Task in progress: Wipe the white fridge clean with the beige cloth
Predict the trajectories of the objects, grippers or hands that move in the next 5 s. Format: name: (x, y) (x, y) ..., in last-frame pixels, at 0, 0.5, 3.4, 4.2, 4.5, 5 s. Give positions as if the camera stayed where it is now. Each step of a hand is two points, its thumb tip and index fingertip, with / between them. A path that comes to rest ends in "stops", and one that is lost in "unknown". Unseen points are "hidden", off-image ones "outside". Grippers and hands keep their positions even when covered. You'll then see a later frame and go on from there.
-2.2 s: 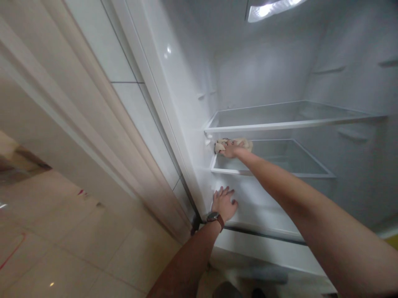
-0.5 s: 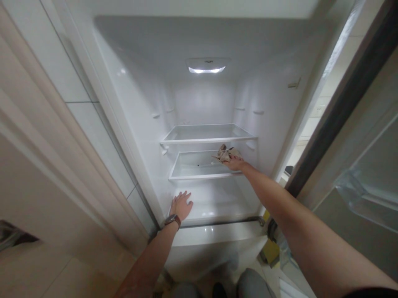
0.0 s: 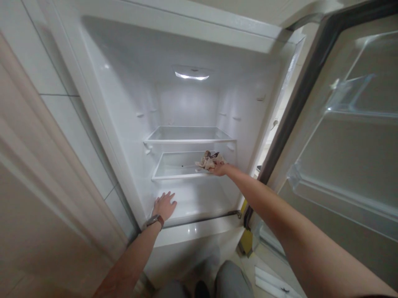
beige patterned cloth: (210, 161) (200, 165) (207, 166) (175, 173) (169, 171) (172, 162)
right hand: (207, 172)/(207, 166) (190, 173)/(191, 167) (219, 167)/(208, 159) (188, 170)/(181, 165) (180, 169)/(172, 164) (183, 158)/(177, 154)

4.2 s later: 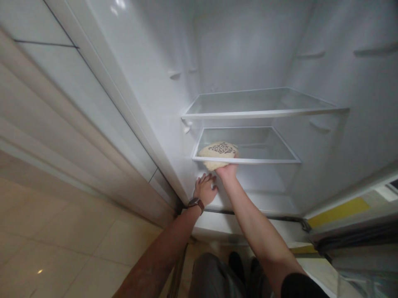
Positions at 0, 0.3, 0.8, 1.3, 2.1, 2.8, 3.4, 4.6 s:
beige patterned cloth: (218, 154) (211, 150) (214, 139) (228, 146) (260, 163) (353, 151) (230, 100) hidden
right hand: (235, 151)/(225, 144) (223, 149)/(214, 142) (226, 135)/(220, 129) unknown

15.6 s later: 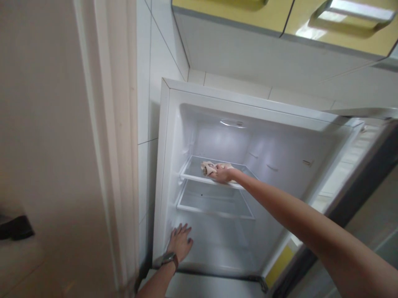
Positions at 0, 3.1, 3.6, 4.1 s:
beige patterned cloth: (214, 170) (208, 177) outside outside
left hand: (190, 240)/(192, 228) (194, 231)/(198, 231) outside outside
right hand: (210, 177)/(208, 175) (218, 178)/(212, 174) outside outside

